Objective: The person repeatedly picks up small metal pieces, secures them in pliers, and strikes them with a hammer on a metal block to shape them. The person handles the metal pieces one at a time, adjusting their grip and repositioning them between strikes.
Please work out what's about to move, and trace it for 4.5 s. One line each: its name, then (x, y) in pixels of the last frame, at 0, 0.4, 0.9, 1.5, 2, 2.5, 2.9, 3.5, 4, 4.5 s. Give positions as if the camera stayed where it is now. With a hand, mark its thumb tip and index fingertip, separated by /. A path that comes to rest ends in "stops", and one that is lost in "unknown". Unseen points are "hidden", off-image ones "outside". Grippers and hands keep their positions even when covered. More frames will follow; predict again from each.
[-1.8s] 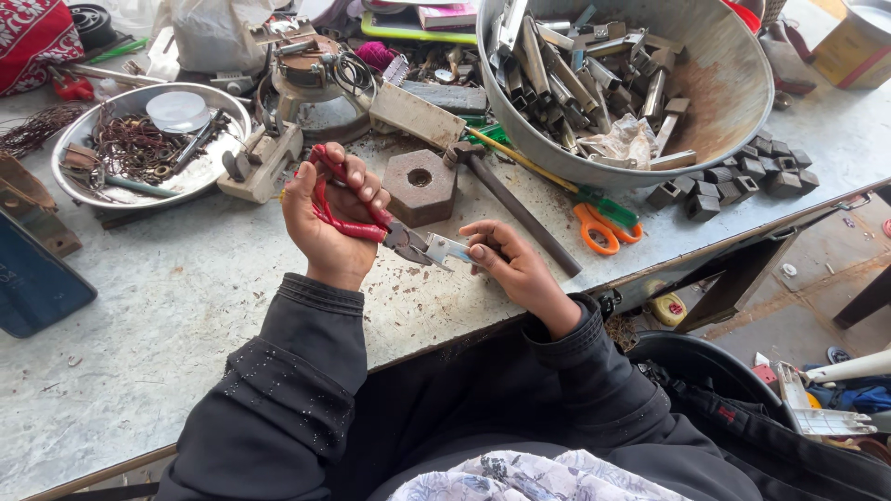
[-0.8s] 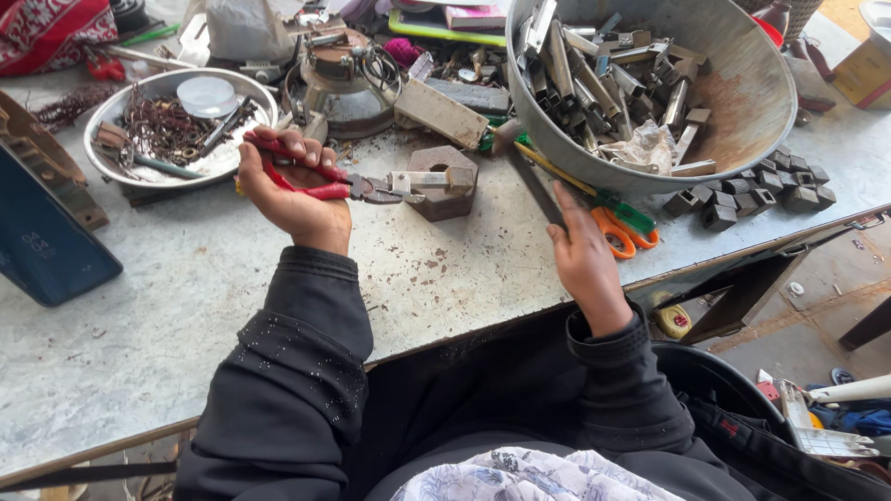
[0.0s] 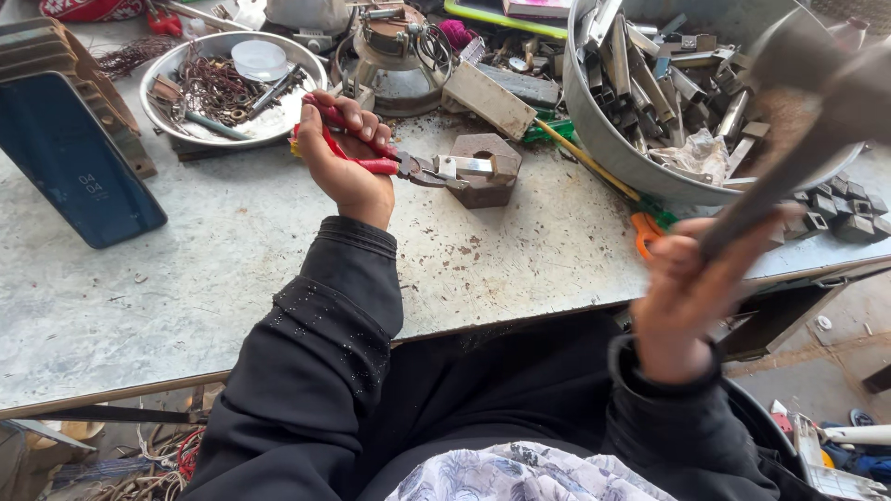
red-handled pliers: (373, 156) (371, 157) (369, 158) (378, 156) (380, 158) (393, 162) (419, 173) (415, 164) (401, 150) (421, 156)
claw hammer: (773, 181) (623, 166) (560, 207) (559, 189) (644, 146) (571, 194) (579, 201) stops
silver metal bracket: (465, 166) (464, 171) (460, 173) (451, 176) (450, 168) (468, 175) (485, 206) (493, 222) (503, 210) (504, 209)
small dark square metal block: (503, 167) (502, 170) (497, 173) (487, 168) (483, 153) (500, 165) (525, 208) (530, 234) (543, 227) (542, 226)
left hand: (304, 108)/(327, 104) (308, 106)/(328, 103) (299, 111)/(321, 109) (367, 108)/(367, 112) (358, 105)/(362, 113) (375, 111)/(378, 110) (407, 112)/(422, 127) (378, 99)/(405, 112) (332, 93)/(369, 88) (351, 99)/(390, 94)
right hand: (683, 237)/(770, 201) (620, 234)/(629, 197) (571, 258)/(578, 199) (585, 247)/(591, 193) (631, 228)/(636, 195) (579, 227)/(574, 187) (512, 232)/(521, 181) (514, 242)/(523, 214) (526, 233)/(537, 211) (524, 234)/(536, 211)

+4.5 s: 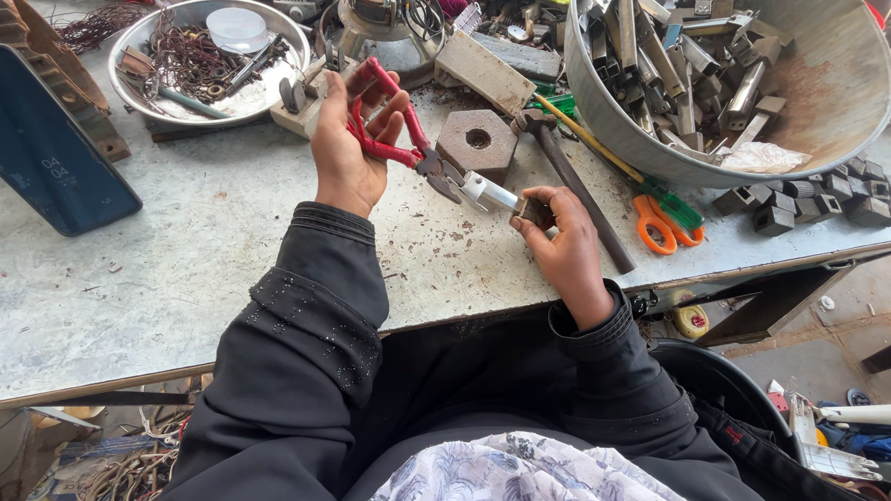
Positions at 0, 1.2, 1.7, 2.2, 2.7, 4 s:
red-handled pliers: (404, 138) (348, 126) (346, 130) (350, 130) (351, 128) (440, 199)
claw hammer: (575, 185) (575, 185) (570, 180) (539, 189) (705, 192) (566, 180)
silver metal bracket: (493, 195) (450, 143) (442, 139) (444, 139) (447, 140) hidden
small dark square metal block: (533, 213) (491, 144) (481, 142) (485, 142) (484, 138) (484, 148)
left hand: (325, 75)/(369, 69) (237, 84)/(294, 79) (246, 85)/(285, 76) (258, 82)/(294, 77) (269, 76)/(300, 76) (460, 203)/(472, 173)
right hand: (514, 221)/(527, 196) (558, 220)/(578, 180) (583, 226)/(598, 180) (560, 243)/(555, 191) (613, 219)/(613, 220) (591, 250)/(594, 187)

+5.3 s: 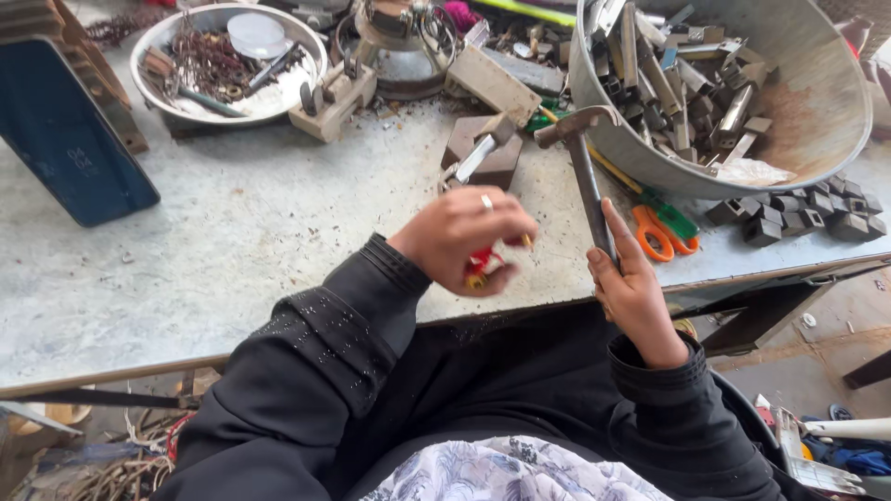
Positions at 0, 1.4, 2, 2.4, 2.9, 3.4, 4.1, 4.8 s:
red-handled pliers: (482, 255) (480, 250) (371, 146) (366, 144) (366, 140) (377, 146) (364, 137) (409, 156)
claw hammer: (590, 195) (556, 175) (545, 195) (510, 184) (514, 175) (497, 181) (565, 159) (580, 187)
silver metal bracket: (473, 157) (464, 155) (453, 150) (447, 162) (456, 152) (463, 164) (454, 154) (477, 223)
small dark square metal block: (497, 131) (488, 125) (475, 129) hidden hidden hidden (479, 128) (505, 186)
left hand: (512, 258)/(528, 237) (511, 260)/(523, 241) (305, 88)/(334, 94) (290, 90)/(320, 102) (297, 85)/(329, 100) (313, 78)/(338, 94) (293, 74)/(321, 91) (361, 65)/(399, 97)
right hand: (588, 252)/(605, 200) (567, 231)/(589, 179) (553, 250)/(567, 202) (541, 242)/(535, 194) (544, 224)/(533, 180) (541, 232)/(514, 181) (580, 217)/(575, 171) (501, 232)/(498, 179)

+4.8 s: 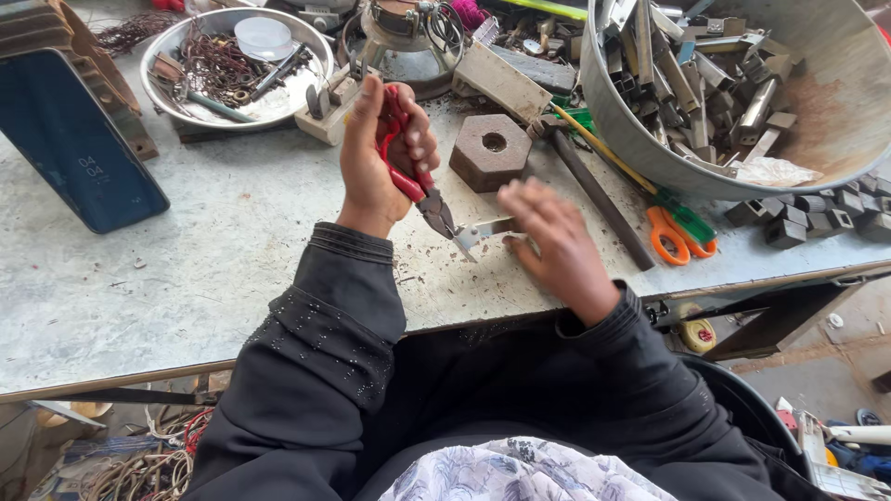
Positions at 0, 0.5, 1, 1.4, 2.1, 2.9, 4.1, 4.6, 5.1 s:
red-handled pliers: (411, 167) (406, 156) (427, 160) (437, 152) (440, 81) (432, 68) (395, 67) (399, 65) (397, 73)
claw hammer: (592, 189) (592, 189) (592, 189) (592, 189) (592, 189) (593, 182) (600, 106) (660, 74) (711, 93)
silver metal bracket: (480, 232) (496, 206) (511, 199) (520, 196) (519, 148) (490, 110) (469, 113) (474, 112) (475, 118)
small dark square metal block: (511, 193) (528, 228) (537, 226) (542, 225) (540, 183) (496, 138) (474, 132) (481, 128) (488, 133)
left hand: (359, 79)/(399, 109) (332, 92)/(368, 90) (381, 116)/(388, 96) (358, 112)/(400, 92) (389, 42)/(441, 38) (420, 48)/(456, 30) (359, 39)/(405, 37) (356, 32)/(404, 35) (348, 28)/(402, 45)
right hand: (508, 240)/(503, 187) (508, 237)/(520, 211) (515, 236)/(530, 211) (520, 236)/(532, 215) (530, 244)/(550, 205) (595, 210)/(614, 161) (610, 193)/(618, 122) (636, 171)/(656, 103) (639, 180)/(633, 167)

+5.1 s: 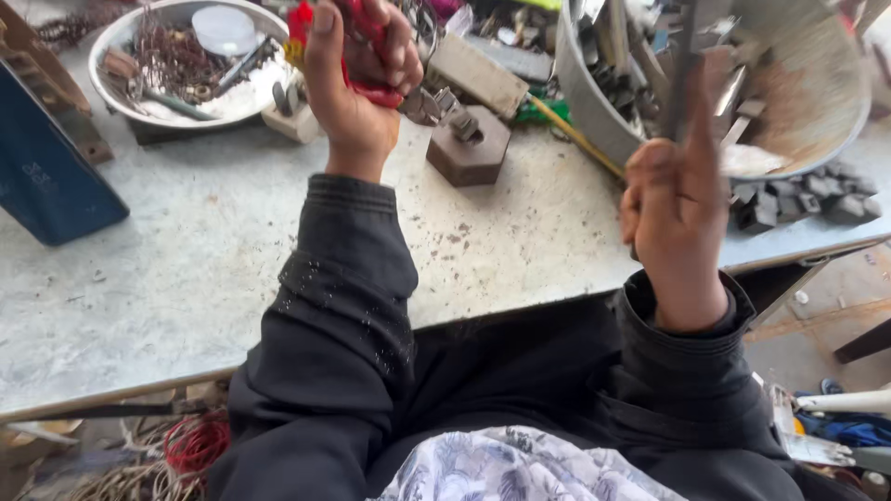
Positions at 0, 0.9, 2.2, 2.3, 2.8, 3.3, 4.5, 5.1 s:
red-handled pliers: (370, 67) (358, 69) (401, 119) (400, 114) (399, 101) (402, 112) (428, 127) (436, 127)
claw hammer: (682, 84) (556, 156) (577, 197) stops
silver metal bracket: (452, 113) (452, 116) (477, 207) (480, 199) (503, 177) (494, 192) (517, 176) (521, 181)
small dark square metal block: (466, 128) (476, 127) (517, 229) (521, 225) (536, 212) (530, 225) (544, 212) (546, 211)
left hand: (316, 20)/(375, 37) (305, 7)/(355, 34) outside/(396, 49) outside/(390, 45) (318, 15)/(377, 43) (329, 10)/(390, 45) (363, 63)/(398, 72) (370, 49)/(416, 72)
right hand: (616, 171)/(609, 158) (565, 222)/(576, 169) (508, 239)/(517, 205) (507, 235)/(518, 205) (515, 220)/(532, 205) (513, 237)/(527, 211) (531, 215)/(549, 209) (523, 221)/(546, 204)

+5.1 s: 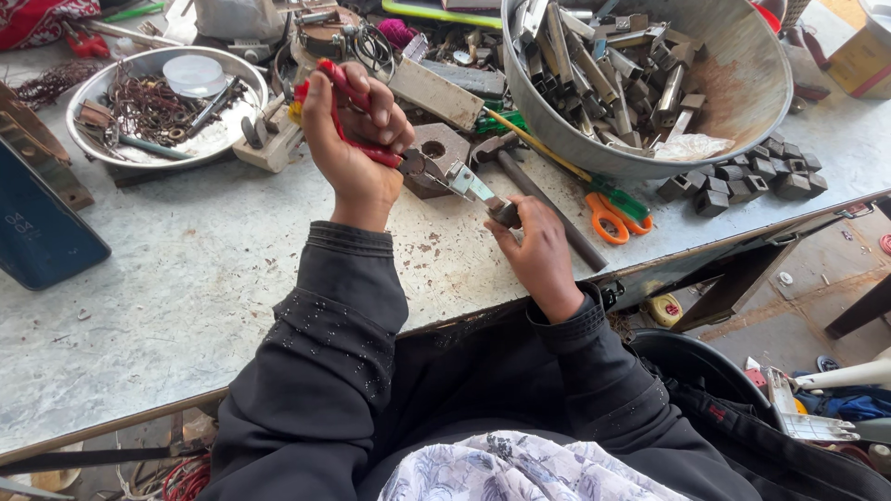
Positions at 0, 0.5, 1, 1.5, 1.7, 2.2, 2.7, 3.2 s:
red-handled pliers: (383, 142) (356, 143) (294, 129) (352, 139) (393, 147) (376, 134) (401, 150) (407, 176)
silver metal bracket: (473, 186) (444, 216) (418, 164) (454, 190) (473, 206) (516, 210) outside (501, 19)
small dark square metal block: (505, 214) (489, 241) (629, 203) (674, 216) hidden hidden hidden hidden
left hand: (312, 77)/(359, 93) (293, 59)/(336, 86) (204, 80)/(258, 88) (265, 74)/(322, 86) (315, 78)/(378, 91) (284, 80)/(346, 55) (348, 89)/(381, 103) (408, 120)/(358, 103)
right hand: (484, 225)/(504, 207) (480, 244)/(478, 225) (602, 202)/(634, 187) (593, 214)/(609, 195) (483, 252)/(498, 204) (527, 224)/(531, 212) outside (416, 251)/(412, 194)

